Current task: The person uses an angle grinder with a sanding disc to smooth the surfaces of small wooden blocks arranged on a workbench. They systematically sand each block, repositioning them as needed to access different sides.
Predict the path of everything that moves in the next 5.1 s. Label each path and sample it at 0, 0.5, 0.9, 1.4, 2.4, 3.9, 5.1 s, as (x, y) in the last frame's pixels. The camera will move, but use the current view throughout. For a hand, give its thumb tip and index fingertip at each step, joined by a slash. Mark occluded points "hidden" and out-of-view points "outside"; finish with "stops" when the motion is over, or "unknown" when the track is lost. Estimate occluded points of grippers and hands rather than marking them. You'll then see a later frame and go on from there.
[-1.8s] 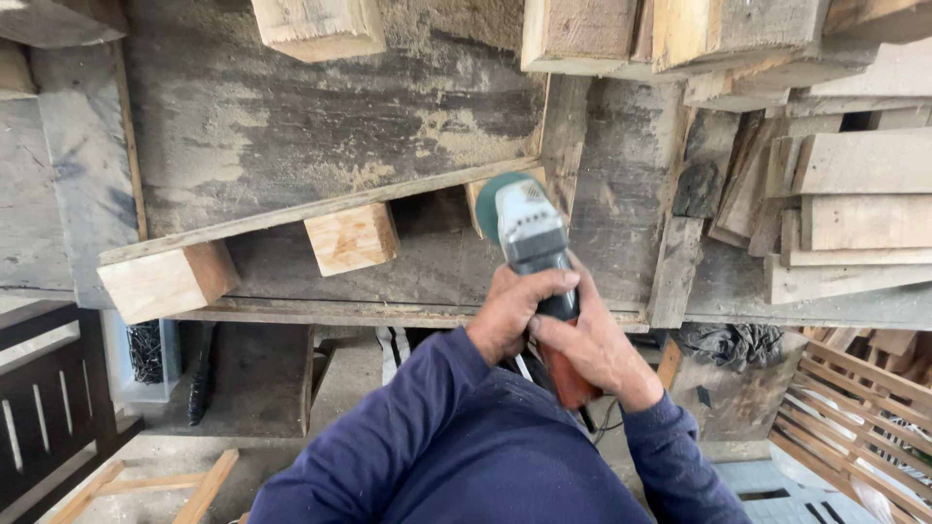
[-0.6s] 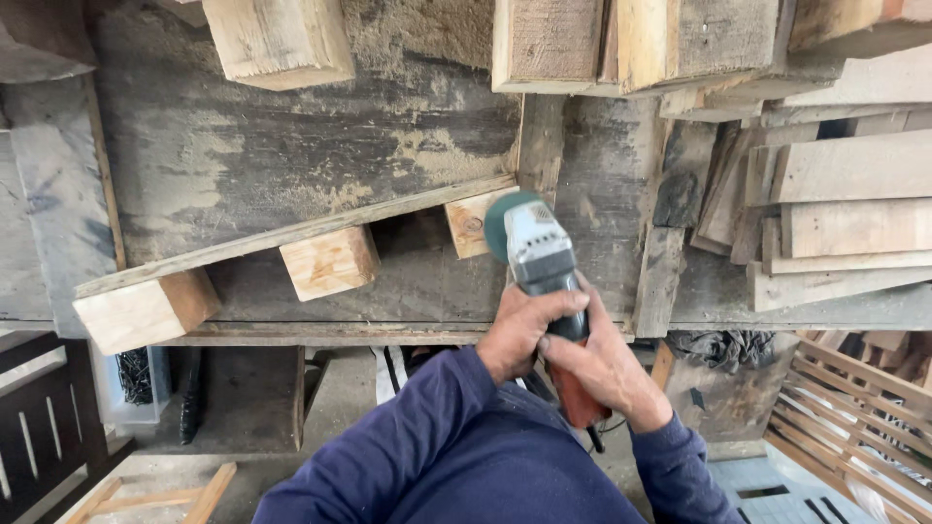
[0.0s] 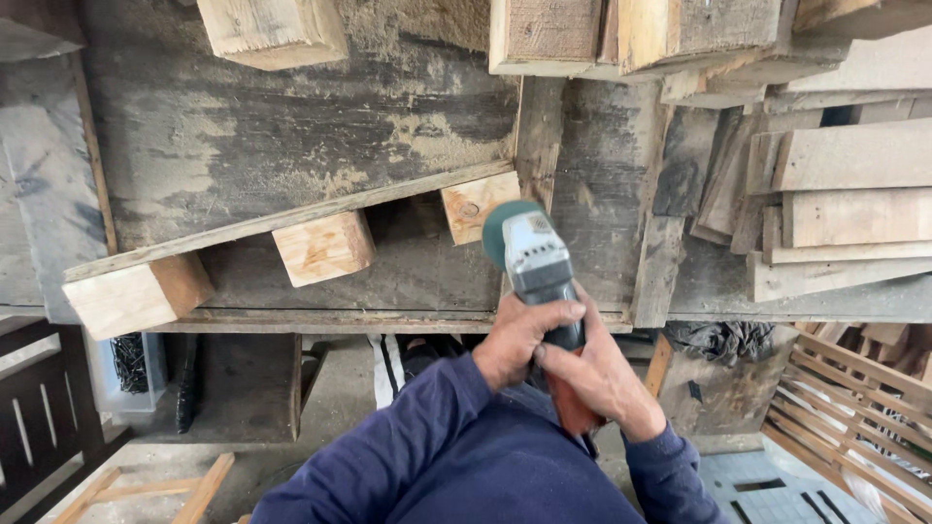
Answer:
angle grinder with green sanding disc: (550, 303) (533, 319) (535, 314) (553, 315) (539, 309) (555, 304) (501, 303)
left hand: (574, 308)/(574, 294) (555, 327)/(553, 310) (556, 333)/(552, 309) (575, 330)/(575, 306) (563, 318)/(556, 296) (584, 299)/(583, 285) (518, 306)/(517, 293)
right hand: (541, 351)/(569, 278) (525, 369)/(552, 295) (529, 370)/(553, 294) (547, 367)/(576, 292) (529, 361)/(556, 286) (543, 343)/(569, 275) (487, 352)/(513, 275)

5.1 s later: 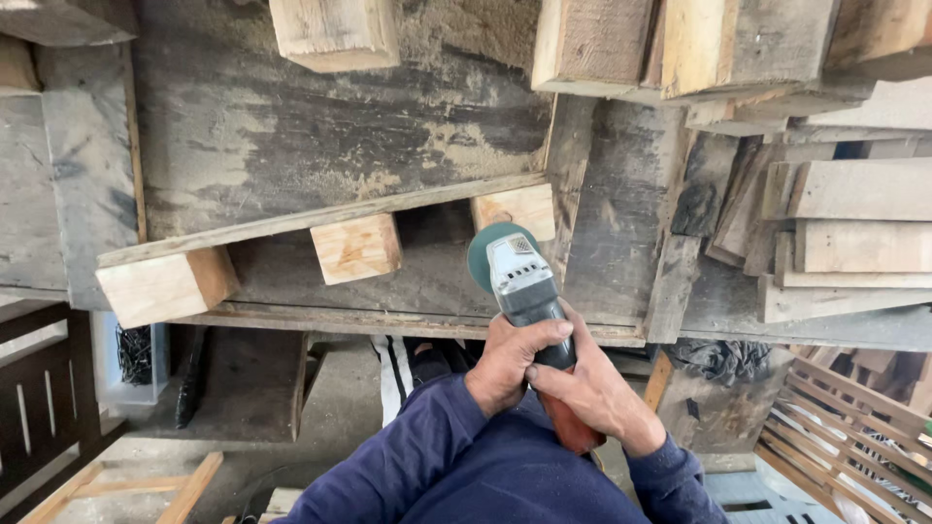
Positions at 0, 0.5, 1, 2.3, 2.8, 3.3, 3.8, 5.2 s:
angle grinder with green sanding disc: (539, 322) (537, 324) (556, 364) (645, 292) (578, 307) (542, 334) (570, 350) (463, 336)
wooden plank with three attached blocks: (352, 242) (352, 242) (352, 242) (352, 242) (352, 242) (351, 239) (238, 252) (245, 191)
left hand: (557, 325)/(554, 313) (559, 336)/(559, 325) (579, 381)/(576, 359) (589, 404)/(579, 338) (492, 410)/(488, 339) (371, 273)/(357, 209) (289, 280)/(198, 260) (234, 240)/(156, 160)
right hand: (527, 369)/(548, 295) (535, 380)/(554, 306) (549, 420)/(575, 342) (637, 310)/(608, 299) (567, 334)/(557, 310) (518, 366)/(512, 334) (546, 385)/(550, 350) (428, 379)/(471, 311)

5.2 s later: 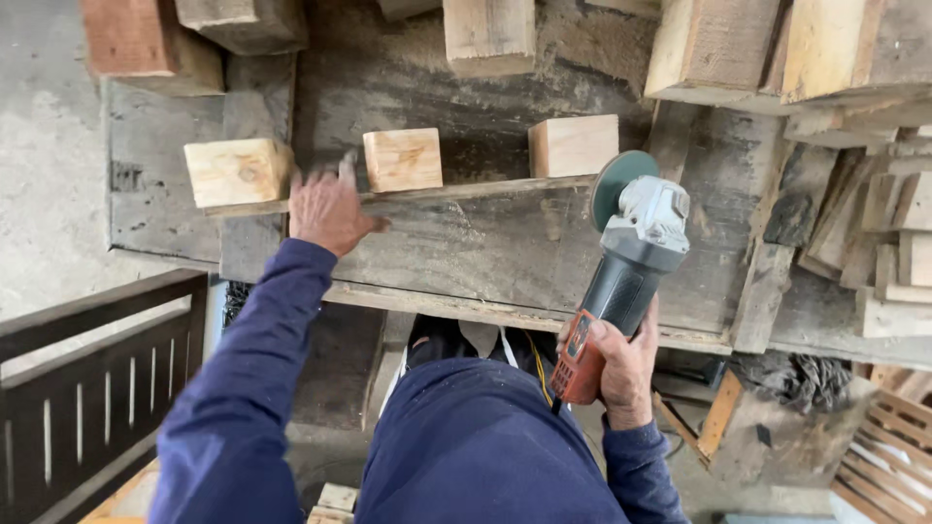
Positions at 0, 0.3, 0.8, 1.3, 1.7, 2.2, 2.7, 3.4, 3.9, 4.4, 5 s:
angle grinder with green sanding disc: (619, 291) (608, 298) (577, 293) (662, 332) (658, 347) (527, 310) (431, 304) (350, 358) (377, 357) (436, 345) (491, 353)
wooden plank with three attached blocks: (403, 167) (444, 177) (447, 199) (446, 233) (446, 237) (477, 230) stops
left hand: (387, 209)/(342, 134) (422, 219)/(398, 212) (416, 244)/(399, 236) (441, 281)/(404, 202) (469, 281)/(420, 209) (550, 438)/(498, 362) (461, 428)/(431, 397) (368, 356)/(369, 337) (396, 356)/(395, 337) (454, 351)/(450, 331) (514, 357)/(509, 339)
right hand: (593, 323)/(618, 274) (580, 326)/(608, 291) (551, 328)/(581, 280) (637, 355)/(659, 324) (626, 377)/(659, 332) (512, 352)/(526, 289) (422, 339)/(443, 274) (369, 410)/(354, 327) (390, 411)/(385, 327) (444, 399)/(453, 320) (495, 405)/(504, 325)

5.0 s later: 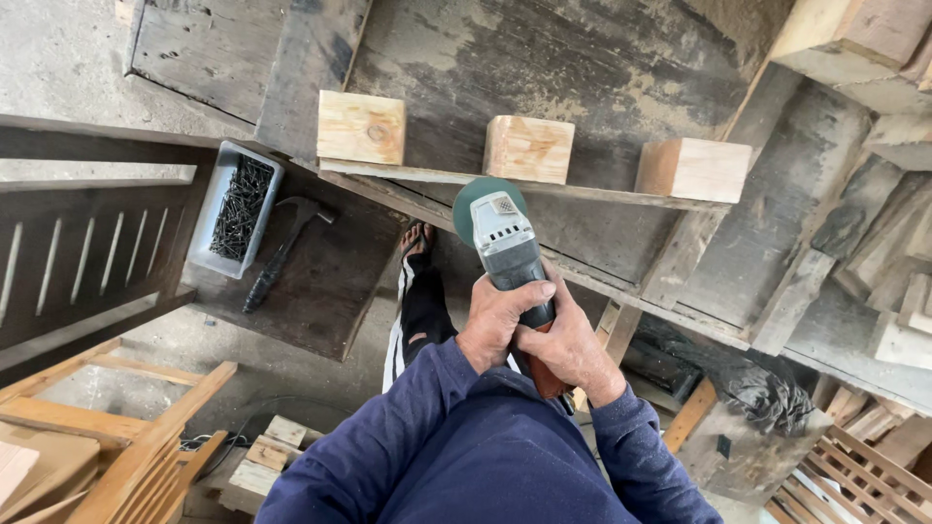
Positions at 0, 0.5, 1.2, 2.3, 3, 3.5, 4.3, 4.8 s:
angle grinder with green sanding disc: (520, 279) (585, 284) (639, 288) (715, 308) (757, 318) (673, 305) (617, 291) (619, 253)
left hand: (547, 286)/(540, 270) (611, 291)/(599, 274) (664, 294)/(652, 281) (743, 321)/(728, 306) (788, 333)/(771, 325) (700, 315)/(691, 303) (625, 358)/(613, 285) (532, 366)/(567, 313)
right hand: (515, 332)/(537, 255) (582, 336)/(598, 258) (634, 335)/(659, 265) (709, 354)/(727, 294) (741, 353)/(757, 311) (659, 346)/(689, 286) (592, 312)/(618, 276) (614, 263)/(598, 247)

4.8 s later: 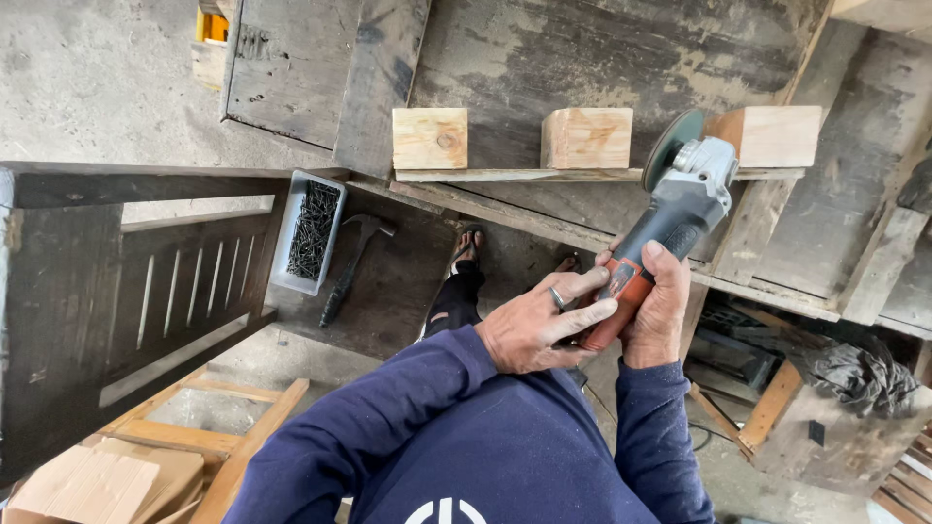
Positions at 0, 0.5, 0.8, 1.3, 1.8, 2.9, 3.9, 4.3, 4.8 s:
angle grinder with green sanding disc: (658, 240) (671, 269) (722, 319) (773, 279) (834, 310) (812, 474) (751, 433) (752, 419) (686, 423)
wooden plank with three attached blocks: (587, 144) (587, 144) (589, 165) (583, 217) (599, 214) (722, 179) (776, 210) (776, 210) (711, 196)
left hand: (588, 361)/(614, 303) (567, 362)/(598, 289) (594, 205)/(588, 115) (566, 251)/(572, 215) (572, 248)/(594, 178) (671, 319)/(747, 294) (671, 481)/(734, 445) (679, 456)/(720, 459) (751, 288)/(710, 280)
right hand: (655, 250)/(637, 238) (665, 276)/(636, 266) (716, 328)/(691, 307) (771, 298)/(739, 271) (825, 325)/(803, 297) (807, 482)/(791, 449) (762, 434)/(730, 410) (748, 414)/(728, 398) (692, 433)/(672, 409)

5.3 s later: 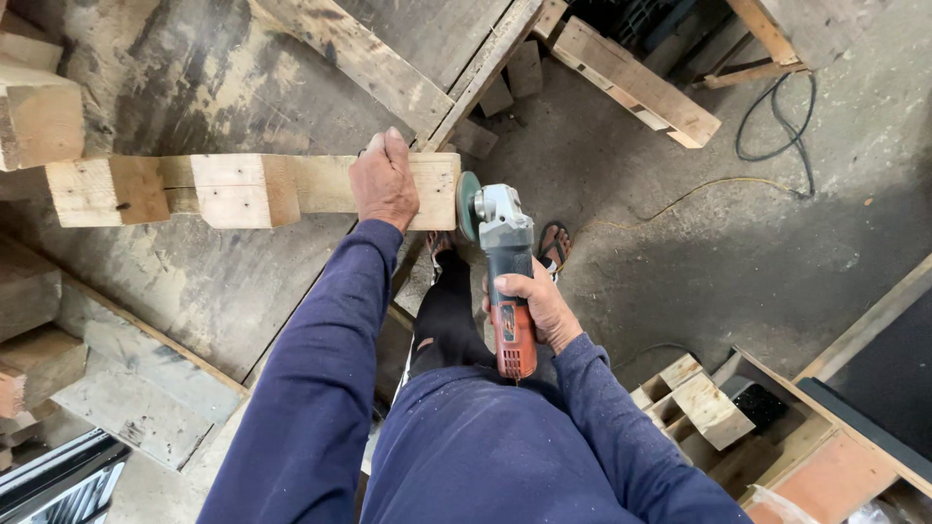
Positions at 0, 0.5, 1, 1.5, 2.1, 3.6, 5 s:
angle grinder with green sanding disc: (508, 271) (504, 255) (502, 252) (502, 251) (500, 250) (500, 284) (510, 273)
right hand: (500, 278)/(497, 266) (496, 265)/(493, 259) (493, 254)/(494, 252) (495, 256)/(487, 255) (494, 249)/(488, 252) (494, 287)/(491, 274) (504, 270)/(497, 269)

